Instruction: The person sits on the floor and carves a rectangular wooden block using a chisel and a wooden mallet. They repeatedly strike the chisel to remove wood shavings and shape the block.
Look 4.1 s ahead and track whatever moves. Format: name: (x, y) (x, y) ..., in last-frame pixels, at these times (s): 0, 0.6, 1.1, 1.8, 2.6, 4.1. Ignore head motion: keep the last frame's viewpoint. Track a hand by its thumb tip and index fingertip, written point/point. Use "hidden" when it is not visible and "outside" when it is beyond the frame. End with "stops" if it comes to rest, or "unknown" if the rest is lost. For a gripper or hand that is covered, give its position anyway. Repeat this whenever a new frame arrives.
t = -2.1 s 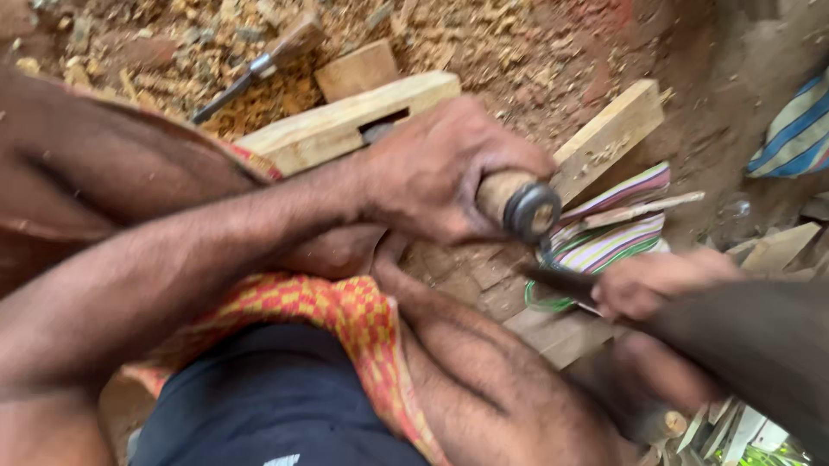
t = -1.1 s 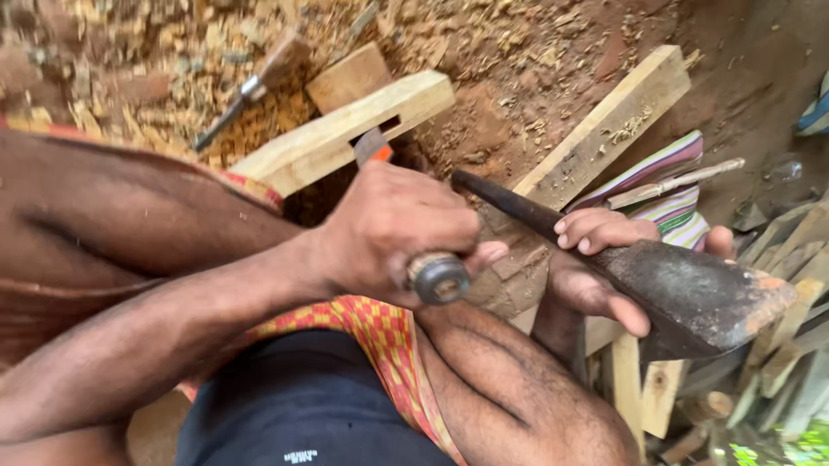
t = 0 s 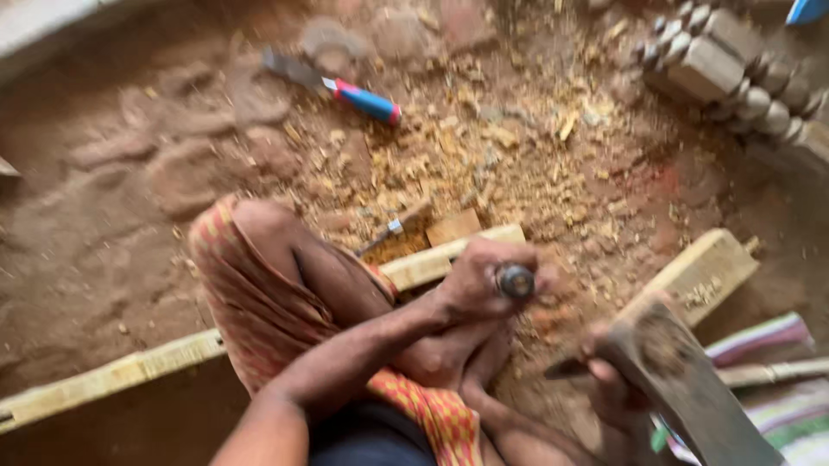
wide chisel with red neck: (505, 277) (494, 229) (368, 202) stops
narrow wooden-handled chisel: (395, 227) (395, 227) hidden hidden (473, 198) (486, 199)
adze hammer with dark handle: (635, 362) (683, 387) (633, 360) (650, 336) (622, 345) (611, 327)
left hand: (545, 277)/(516, 279) (525, 318)/(510, 218) (458, 193)/(438, 190) (419, 193)/(414, 192) (516, 204)/(493, 186) (531, 212)/(527, 200)
right hand: (590, 365)/(627, 306) (697, 453)/(739, 365) (711, 343)/(652, 353) (677, 333)/(662, 301) (674, 332)/(657, 336) (624, 314)/(610, 327)

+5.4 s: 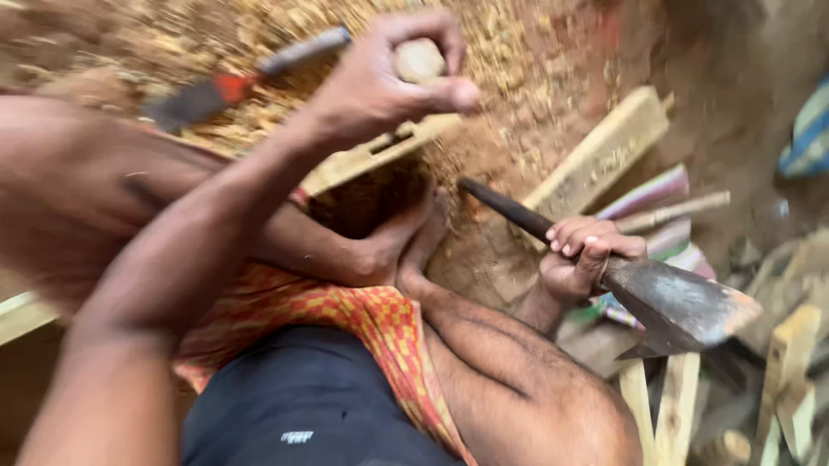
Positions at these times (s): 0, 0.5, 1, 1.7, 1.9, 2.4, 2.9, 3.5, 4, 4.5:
narrow wooden-handled chisel: (417, 65) (436, 98) (443, 146) (352, 175) (366, 168) (353, 180) (431, 79) (460, 171) (493, 109) (489, 114)
adze hammer with dark handle: (609, 268) (606, 292) (603, 295) (596, 277) (592, 281) (603, 278) (601, 300) (614, 304) (602, 291) (609, 310)
left hand: (465, 108)/(459, 90) (488, 114)/(451, 120) (484, 157)/(448, 161) (369, 200)/(345, 203) (394, 176)/(364, 187) (351, 209)/(333, 219) (472, 134)/(448, 98) (480, 188)/(462, 185) (511, 115)/(477, 128) (545, 138)/(486, 156)
right hand: (594, 250)/(584, 244) (609, 288)/(607, 279) (604, 284)/(607, 278) (579, 265)/(585, 254) (586, 267)/(587, 262) (600, 267)/(603, 261) (597, 285)/(600, 282) (618, 296)/(614, 284) (596, 279)/(601, 272) (609, 305)/(606, 290)

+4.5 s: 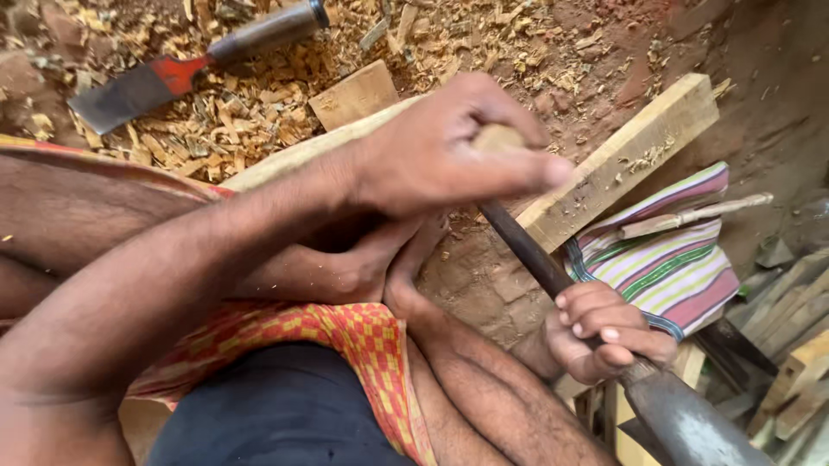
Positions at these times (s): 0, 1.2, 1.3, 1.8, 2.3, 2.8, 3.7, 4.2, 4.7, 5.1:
narrow wooden-handled chisel: (495, 140) (480, 139) (483, 124) (473, 115) (471, 125) (369, 204) (399, 199) (357, 210) (335, 180) (331, 226)
adze hammer with dark handle: (622, 362) (655, 247) (622, 231) (581, 294) (522, 190) (626, 295) (622, 300) (459, 240) (601, 281) (608, 319)
left hand: (568, 186)/(488, 190) (486, 176)/(475, 159) (497, 168)/(494, 146) (509, 149)/(466, 137) (475, 165)/(469, 159) (407, 210)/(389, 201) (427, 232)/(420, 214) (435, 215)/(436, 191) (408, 189)/(376, 199) (391, 225)/(355, 224)
right hand: (623, 360)/(620, 335) (620, 199)/(631, 202) (579, 181)/(585, 191) (549, 267)/(552, 243) (509, 211)/(534, 217) (602, 265)/(633, 270) (601, 264)/(627, 255) (417, 269)/(439, 238) (547, 274)/(588, 236) (550, 269)/(566, 255)

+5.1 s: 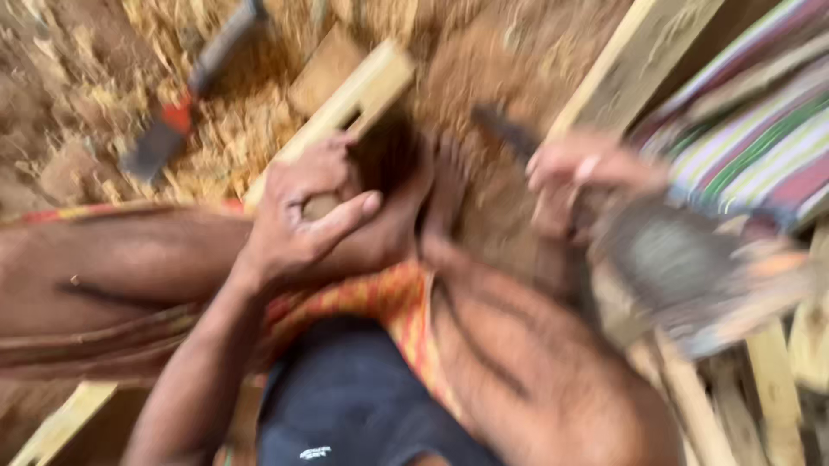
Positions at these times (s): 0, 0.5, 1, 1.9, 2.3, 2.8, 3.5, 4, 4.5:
narrow wooden-handled chisel: (320, 203) (304, 189) (297, 195) (261, 120) (325, 72) (443, 131) (364, 192) (437, 96) hidden
adze hammer with dark handle: (622, 217) (628, 230) (612, 220) (604, 223) (650, 263) (661, 261) (615, 192) (656, 248) (510, 132)
left hand: (371, 186)/(346, 195) (318, 220)/(303, 233) (301, 209)/(289, 163) (256, 152)/(255, 109) (391, 112)/(360, 71) (479, 171)/(436, 144) (449, 148)/(416, 145) (463, 129)/(442, 114) (442, 118)/(429, 110)
right hand: (545, 181)/(557, 161) (577, 193)/(616, 188) (565, 207)/(602, 178) (561, 203)/(598, 183) (623, 229)/(665, 227) (647, 244)/(670, 216) (533, 179)/(553, 163) (626, 232)/(661, 209) (497, 151)/(515, 118)

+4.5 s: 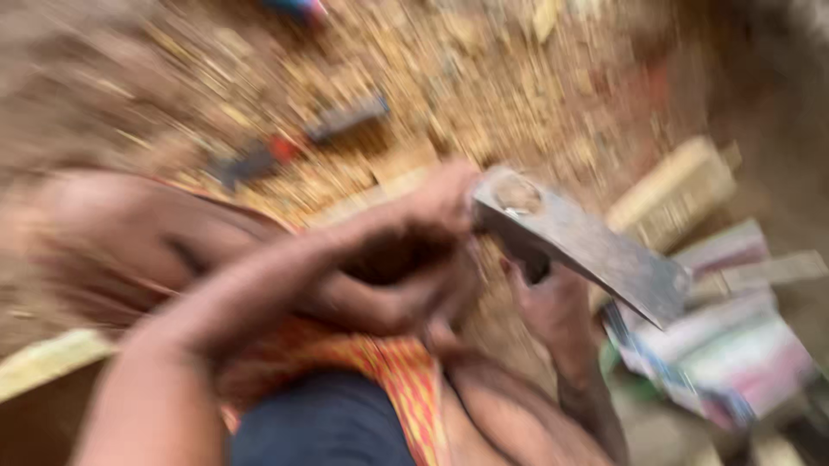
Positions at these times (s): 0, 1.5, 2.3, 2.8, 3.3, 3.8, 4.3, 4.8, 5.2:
narrow wooden-handled chisel: hidden (379, 145) (417, 140) (456, 158) (493, 187) (486, 191) (491, 197) (482, 191) (484, 190)
adze hammer with dark handle: (538, 252) (606, 283) (626, 287) (636, 298) (603, 291) (597, 297) (598, 303) (578, 279) (574, 277)
left hand: (488, 225)/(479, 217) (438, 189)/(436, 170) (465, 165)/(461, 165) (510, 193)/(483, 180) (533, 235)/(498, 215) (526, 236)/(495, 217) (528, 242)/(498, 223) (521, 229)/(491, 213) (521, 231)/(493, 215)
right hand: (525, 263)/(543, 244) (643, 272)/(616, 271) (647, 266)/(654, 267) (644, 274)/(645, 280) (622, 276)/(595, 281) (607, 283)/(589, 286) (610, 285)/(613, 283) (583, 268)/(563, 273) (584, 262)/(565, 269)

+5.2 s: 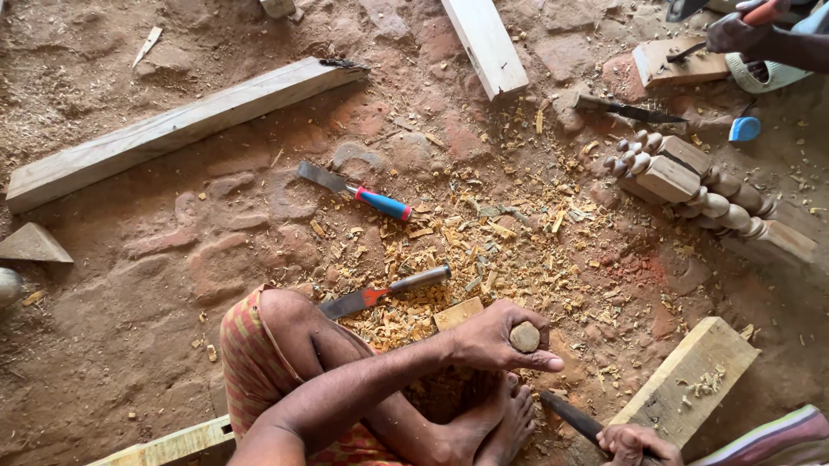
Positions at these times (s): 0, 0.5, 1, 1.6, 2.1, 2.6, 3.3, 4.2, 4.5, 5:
narrow wooden-handled chisel: (523, 337) (520, 338) (510, 342) (519, 331) (526, 339) (527, 328) (537, 358) (532, 361) (551, 355) (510, 361)
adze hammer with dark handle: (624, 452) (625, 455) outside (647, 457) (672, 465) outside outside outside outside (673, 465)
left hand: (555, 368)/(532, 360) (555, 367)/(532, 359) (547, 373)/(521, 363) (553, 362)/(534, 355) (555, 359)/(527, 347) (564, 360)/(534, 347) (552, 386)/(538, 369) (544, 382)/(526, 371) (561, 377)/(549, 364) (553, 345)/(539, 352)
right hand: (631, 433)/(614, 444) (619, 446)/(617, 436) (619, 453)/(623, 452) (654, 433)/(631, 424) (682, 430)/(656, 427) outside outside/(769, 453) outside outside/(757, 458) (603, 428)/(617, 423)

